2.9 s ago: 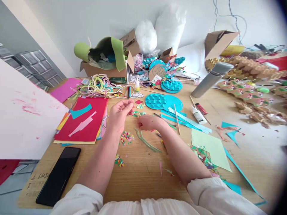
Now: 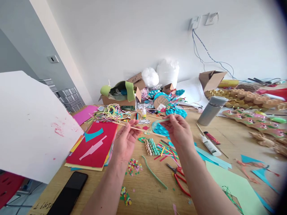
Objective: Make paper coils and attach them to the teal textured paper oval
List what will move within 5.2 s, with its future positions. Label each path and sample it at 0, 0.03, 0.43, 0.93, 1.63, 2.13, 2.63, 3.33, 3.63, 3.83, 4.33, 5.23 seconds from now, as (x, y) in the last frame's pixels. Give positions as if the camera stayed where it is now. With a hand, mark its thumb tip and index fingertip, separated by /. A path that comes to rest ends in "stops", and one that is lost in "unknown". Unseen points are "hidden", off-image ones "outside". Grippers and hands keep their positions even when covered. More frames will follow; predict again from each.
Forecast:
light green paper strip: (152, 121) (167, 129) (158, 140) (164, 159) (174, 155) (173, 153) (173, 156) (169, 161) (167, 162) (164, 162) (168, 159) (178, 165)
wooden skewer: (139, 129) (139, 128) (134, 125) (148, 135) (148, 133) (148, 131) (150, 128) (149, 129) (149, 129) (149, 129) (149, 129) (151, 133)
left hand: (131, 123)/(134, 121) (129, 123)/(132, 121) (129, 123)/(131, 120) (148, 139)/(151, 132) (148, 136)/(149, 130) (146, 136)/(149, 129) (142, 137)/(152, 128) (145, 136)/(150, 129) (146, 135)/(149, 128) (145, 135)/(148, 128) (146, 136)/(150, 130) (151, 138)/(148, 137)
right hand: (168, 115)/(169, 119) (172, 114)/(172, 118) (161, 119)/(159, 122) (151, 130)/(151, 135) (150, 129)/(152, 137) (149, 129)/(150, 136) (147, 132)/(150, 135) (145, 132)/(148, 136) (147, 131)/(147, 137) (148, 131)/(147, 138) (146, 131)/(148, 136) (150, 139)/(151, 144)

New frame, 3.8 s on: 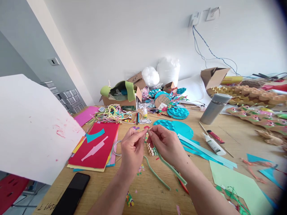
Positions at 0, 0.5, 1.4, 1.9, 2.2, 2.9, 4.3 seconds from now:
light green paper strip: (166, 163) (170, 160) (180, 166) (172, 154) (169, 150) (165, 150) (154, 121)
left hand: (146, 135)/(149, 128) (147, 136)/(150, 130) (152, 139)/(149, 137) (148, 136)/(147, 134) (146, 134)/(144, 133) (144, 133)/(142, 133) (154, 141)/(153, 143)
right hand: (148, 131)/(148, 138) (146, 131)/(149, 136) (151, 139)/(152, 144) (150, 134)/(150, 141) (150, 136)/(147, 134) (151, 139)/(146, 138) (152, 138)/(154, 140)

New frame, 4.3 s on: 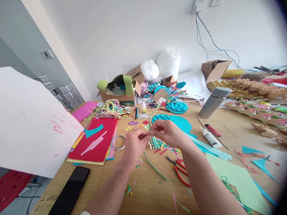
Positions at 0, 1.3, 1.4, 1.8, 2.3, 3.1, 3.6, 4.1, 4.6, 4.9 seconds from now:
light green paper strip: (152, 116) (148, 132) (148, 132) (146, 132) (144, 127) (144, 111) (138, 116) (154, 115) (157, 114) (157, 114)
wooden skewer: hidden hidden hidden hidden (143, 147) (142, 124) (169, 125) (170, 127) (167, 120) (169, 122)
left hand: (152, 135)/(151, 137) (149, 134)/(141, 137) (149, 134)/(140, 137) (145, 131)/(139, 135) (144, 126)/(143, 123) (139, 123)/(138, 123) (147, 130)/(146, 129) (149, 134)/(152, 132) (146, 131)/(149, 131) (145, 130)/(147, 130)
right hand: (150, 132)/(152, 135) (150, 132)/(152, 136) (151, 133)/(152, 137) (147, 133)/(149, 138) (148, 126)/(148, 130) (151, 128)/(142, 128) (156, 128)/(150, 129) (151, 126)/(155, 131) (151, 123)/(154, 129) (150, 124)/(153, 129)

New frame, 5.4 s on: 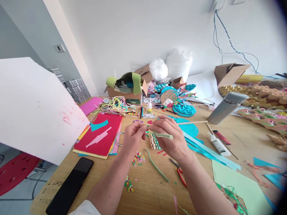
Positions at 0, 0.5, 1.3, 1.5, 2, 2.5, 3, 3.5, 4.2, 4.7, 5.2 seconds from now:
light green paper strip: (161, 135) (163, 128) (167, 143) (164, 143) (149, 126) (149, 126) (150, 127) (152, 127) (151, 127) (151, 128) (153, 129)
wooden skewer: (178, 124) (175, 125) (165, 121) (166, 120) (176, 122) (170, 121) (173, 119) (174, 116) (173, 117) (172, 115) (175, 110)
left hand: (147, 125)/(147, 131) (149, 127)/(151, 125) (145, 128)/(151, 125) (146, 127)/(150, 124) (147, 124)/(147, 126) (148, 125)/(147, 130) (147, 129)/(150, 127) (150, 130)/(150, 133) (149, 127)/(152, 133) (150, 126)/(150, 135) (154, 128)/(155, 134)
right hand: (155, 131)/(149, 131) (155, 128)/(151, 128) (151, 125)/(149, 131) (150, 127)/(149, 131) (148, 127)/(146, 129) (147, 128)/(148, 131) (148, 131)/(150, 133) (151, 132)/(153, 134) (152, 131)/(152, 132) (152, 130)/(152, 129) (155, 130)/(156, 132)

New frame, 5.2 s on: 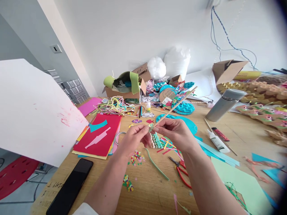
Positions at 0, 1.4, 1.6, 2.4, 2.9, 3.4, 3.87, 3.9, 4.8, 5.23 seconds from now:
light green paper strip: (151, 128) (153, 132) (151, 132) (153, 132) (155, 134) (153, 129) (153, 129) (153, 129) (154, 130) (152, 128)
wooden skewer: (173, 109) (165, 113) (166, 111) (166, 113) (169, 113) (169, 110) (169, 110) stops
left hand: (152, 127)/(153, 133) (154, 134)/(155, 141) (155, 134)/(154, 131) (155, 133)/(154, 138) (155, 135)/(159, 141) (157, 132)/(155, 129) (152, 130)/(155, 133) (153, 130)/(155, 133) (157, 131)/(158, 134) (152, 130)/(153, 130)
right hand: (153, 130)/(154, 131) (153, 134)/(155, 135) (150, 131)/(153, 134) (152, 130)/(154, 134) (156, 134)/(158, 136) (153, 128)/(155, 132) (154, 128)/(154, 132) (154, 129)/(154, 132) (154, 131)/(156, 133) (151, 129)/(152, 131)

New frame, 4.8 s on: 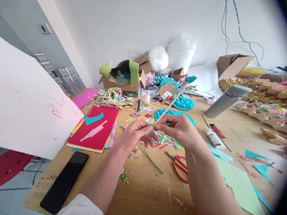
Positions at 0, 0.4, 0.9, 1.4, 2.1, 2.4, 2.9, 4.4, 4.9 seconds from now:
wooden skewer: (170, 106) (170, 107) (165, 107) (163, 106) (164, 112) (159, 114) (162, 116) (169, 112) (169, 108)
left hand: (157, 127)/(157, 130) (151, 126)/(152, 126) (151, 126)/(152, 126) (150, 126)/(150, 126) (156, 131)/(155, 134) (159, 129)/(156, 132) (156, 129)/(157, 135) (157, 133)/(156, 136) (156, 129)/(156, 126)

